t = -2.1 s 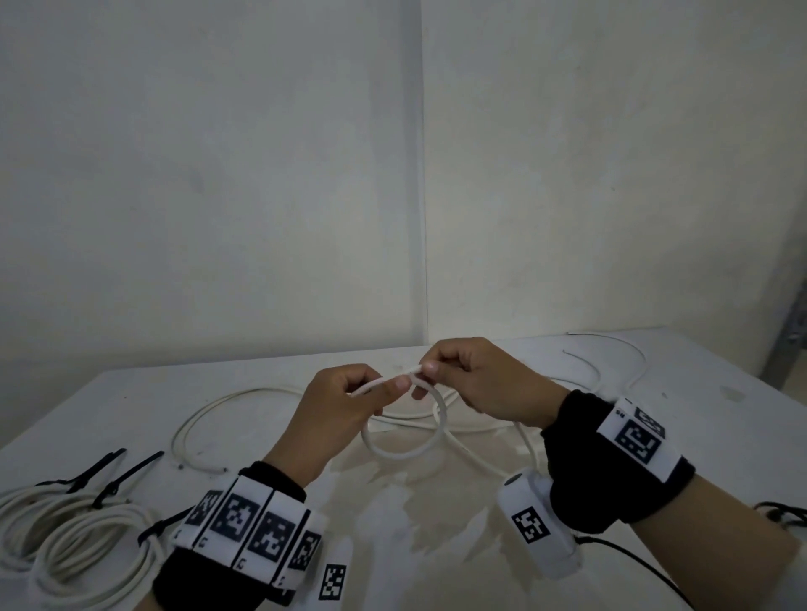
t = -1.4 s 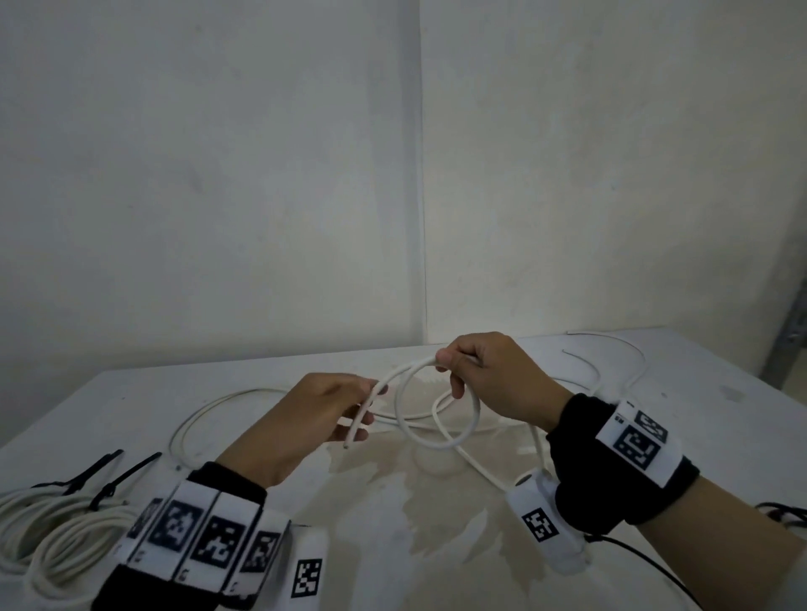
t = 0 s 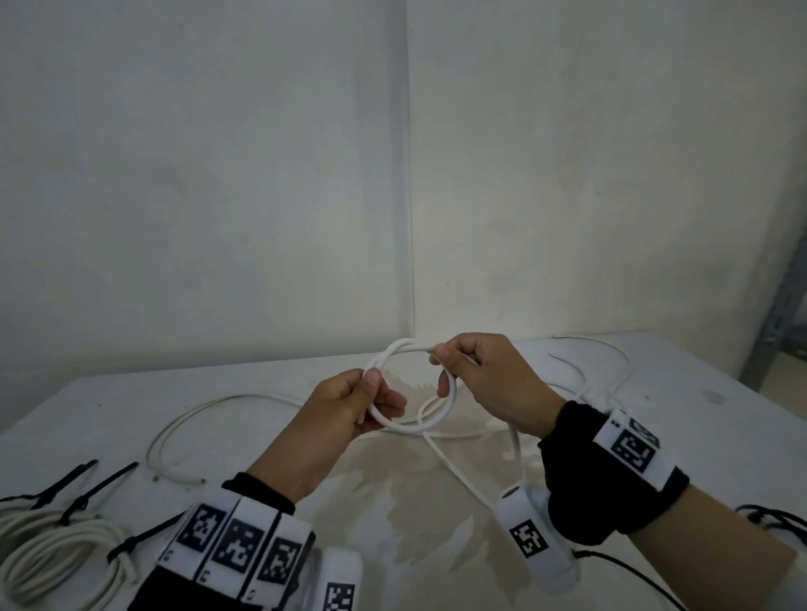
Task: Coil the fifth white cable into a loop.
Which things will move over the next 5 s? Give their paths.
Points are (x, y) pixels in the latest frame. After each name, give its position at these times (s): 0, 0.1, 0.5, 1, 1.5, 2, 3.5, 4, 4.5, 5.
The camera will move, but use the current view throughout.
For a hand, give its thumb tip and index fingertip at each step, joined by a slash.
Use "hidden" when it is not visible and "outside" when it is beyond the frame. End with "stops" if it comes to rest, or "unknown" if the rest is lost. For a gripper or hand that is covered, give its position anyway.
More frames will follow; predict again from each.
white cable: (416, 397) (417, 395) (419, 391) (339, 363) (353, 367) (372, 404) (341, 365) (286, 347) (308, 359) (379, 393)
left hand: (373, 367)/(395, 397) (374, 364)/(397, 397) (376, 366)/(398, 390) (283, 344)/(308, 362) (335, 355)/(357, 383) (352, 378)/(367, 412) (287, 337)/(309, 359) (209, 325)/(232, 344) (264, 337)/(288, 356) (363, 386)/(384, 394)
right hand: (435, 342)/(432, 370) (437, 342)/(433, 369) (435, 342)/(432, 364) (458, 368)/(459, 369) (362, 411)/(355, 421) (379, 367)/(387, 367) (422, 353)/(418, 370) (419, 367)/(410, 374) (385, 420)/(394, 430) (365, 404)/(369, 394)

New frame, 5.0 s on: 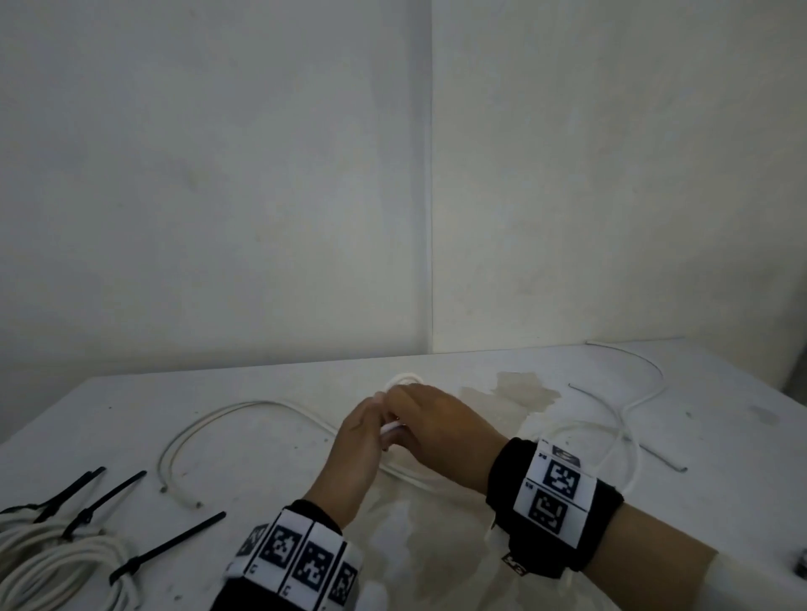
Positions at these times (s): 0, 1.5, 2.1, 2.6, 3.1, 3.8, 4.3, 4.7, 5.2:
white cable: (398, 409) (396, 418) (340, 376) (363, 380) (338, 359) (415, 430) (421, 435) (415, 418) (408, 415)
left hand: (380, 401)/(404, 411) (366, 367)/(365, 405) (285, 334)/(295, 370) (314, 334)/(325, 374) (291, 327)/(314, 359) (410, 378)/(421, 426) (415, 380)/(403, 426) (386, 358)/(385, 403) (392, 375)/(393, 406)
right hand: (383, 421)/(388, 413) (448, 396)/(462, 408) (494, 378)/(494, 374) (406, 393)/(403, 368) (415, 434)/(402, 414) (401, 421)/(412, 405) (416, 381)/(403, 376) (423, 363)/(408, 393) (419, 361)/(425, 398)

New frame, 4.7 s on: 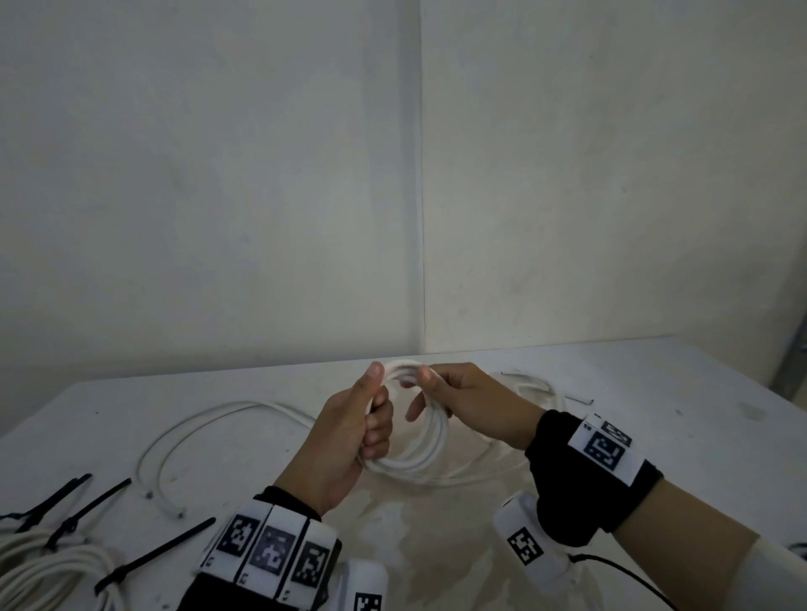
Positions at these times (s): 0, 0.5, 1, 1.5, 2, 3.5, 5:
white cable: (406, 421) (399, 418) (405, 422) (401, 416) (324, 376) (402, 398) (392, 352)
left hand: (377, 361)/(375, 405) (383, 377)/(384, 409) (378, 389)/(380, 426) (363, 368)/(365, 412) (266, 343)/(280, 376) (398, 369)/(394, 386) (329, 298)/(365, 340)
right hand: (414, 365)/(400, 395) (410, 363)/(416, 400) (407, 366)/(420, 396) (415, 366)/(421, 399) (489, 368)/(494, 376) (410, 430)/(424, 435) (486, 364)/(478, 348)

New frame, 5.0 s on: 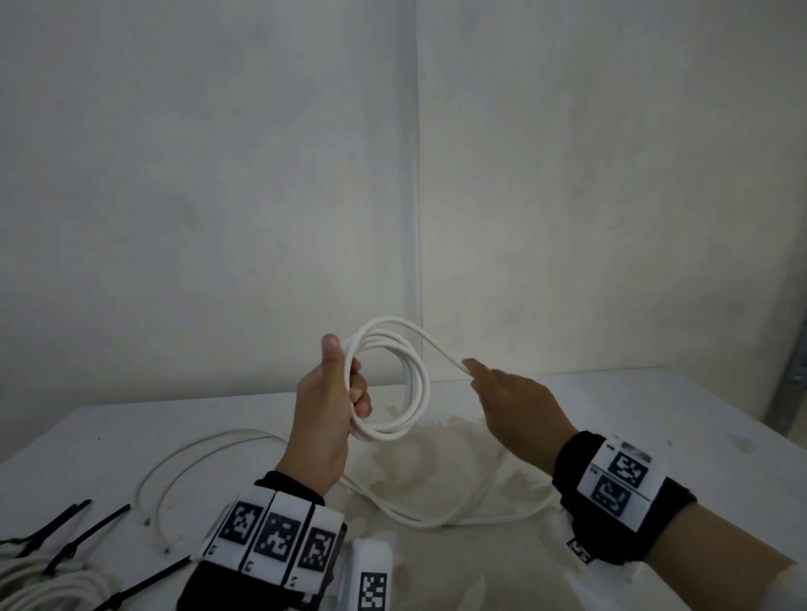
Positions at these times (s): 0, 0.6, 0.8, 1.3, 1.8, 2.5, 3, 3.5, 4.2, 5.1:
white cable: (387, 380) (367, 391) (378, 397) (397, 454) (404, 436) (431, 449) (426, 450) (422, 441) (395, 434) (417, 455)
left hand: (330, 330)/(362, 369) (333, 355)/(339, 392) (344, 367)/(357, 399) (390, 413)/(381, 444) (379, 392)/(388, 432) (412, 401)/(415, 437) (402, 403)/(386, 442) (391, 388)/(376, 434) (365, 386)/(353, 425) (367, 385)/(381, 448)
right hand: (478, 392)/(470, 377) (411, 431)/(412, 453) (411, 431)/(398, 428) (444, 386)/(439, 387) (440, 376)/(424, 403) (446, 378)/(443, 407) (462, 386)/(466, 407) (441, 385)/(416, 427) (424, 510)/(414, 435) (424, 422)/(422, 381)

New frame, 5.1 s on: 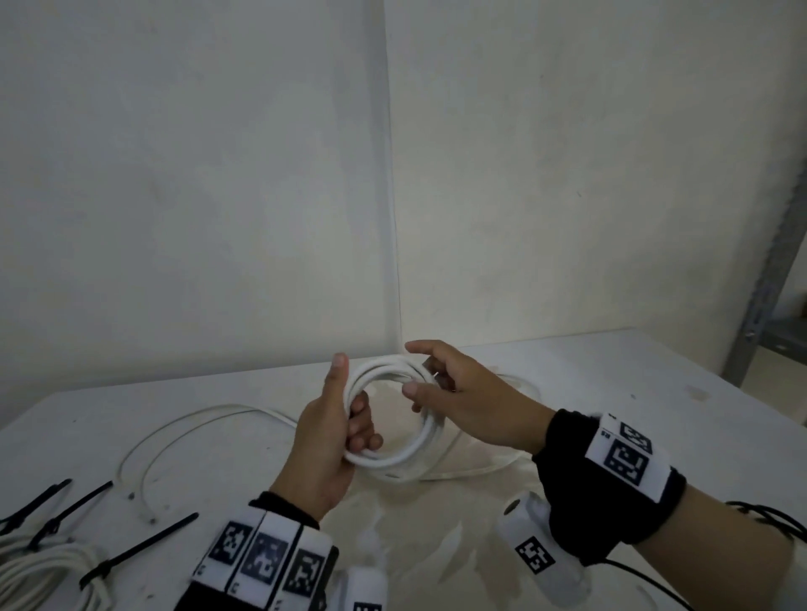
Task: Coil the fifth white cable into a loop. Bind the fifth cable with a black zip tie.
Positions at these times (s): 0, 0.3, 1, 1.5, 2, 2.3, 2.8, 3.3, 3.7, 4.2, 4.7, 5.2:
white cable: (393, 412) (397, 404) (429, 440) (497, 439) (572, 453) (602, 473) (627, 483) (600, 471) (525, 451) (448, 444) stops
black zip tie: hidden hidden hidden hidden hidden hidden (780, 525) (748, 486) (618, 435) (481, 466) (457, 438) (440, 416)
left hand: (342, 348)/(358, 407) (344, 361)/(378, 415) (401, 385)/(411, 426) (478, 376)/(481, 420) (579, 412)/(584, 427) (597, 421)/(607, 434) (624, 430)/(633, 445) (595, 421)/(601, 440) (522, 400)/(524, 416) (434, 401)/(429, 399) (441, 407)/(437, 391) (432, 400)/(433, 385)
right hand: (399, 381)/(397, 344) (414, 359)/(402, 347) (439, 379)/(422, 393) (508, 373)/(473, 376) (572, 390)/(551, 380) (614, 402)/(593, 415) (766, 502)/(758, 482) (743, 480)/(756, 490) (599, 415)/(605, 423) (478, 465)/(495, 455) (452, 421)/(486, 430) (461, 445)/(438, 429)

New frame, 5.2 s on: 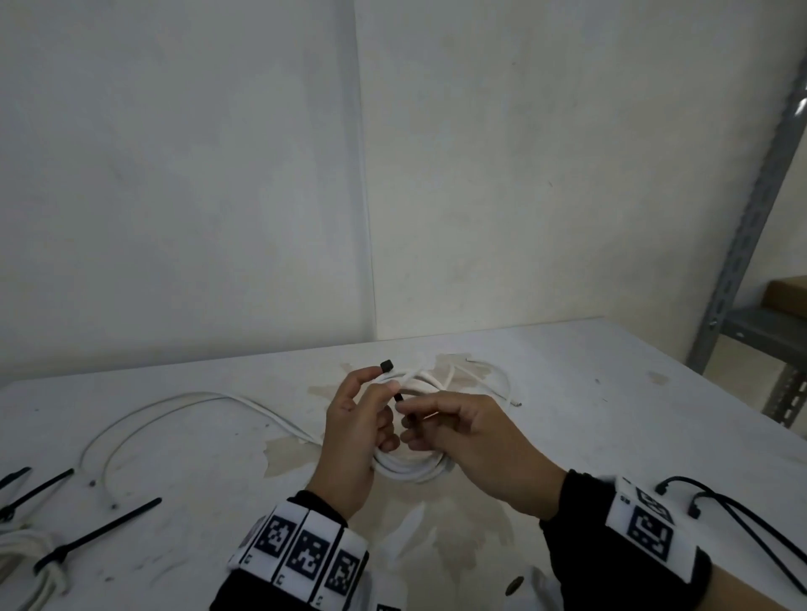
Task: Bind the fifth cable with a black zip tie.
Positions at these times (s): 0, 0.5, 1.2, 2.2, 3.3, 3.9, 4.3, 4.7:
white cable: (411, 428) (411, 434) (418, 436) (406, 442) (409, 433) (391, 435) (327, 465) (209, 495)
black zip tie: (398, 397) (401, 390) (407, 398) (395, 396) (414, 351) (402, 350) (336, 372) (221, 406)
left hand: (393, 382)/(395, 368) (374, 363)/(396, 390) (385, 368)/(401, 392) (387, 377)/(400, 381) (411, 369)/(415, 374) (402, 369)/(404, 387) (325, 376)/(327, 399) (190, 461)/(180, 442)
right hand: (418, 425)/(393, 408) (399, 397)/(394, 412) (411, 396)/(419, 429) (408, 356)/(405, 360) (404, 320)/(409, 348) (393, 320)/(396, 345) (343, 385)/(341, 434) (235, 427)/(220, 410)

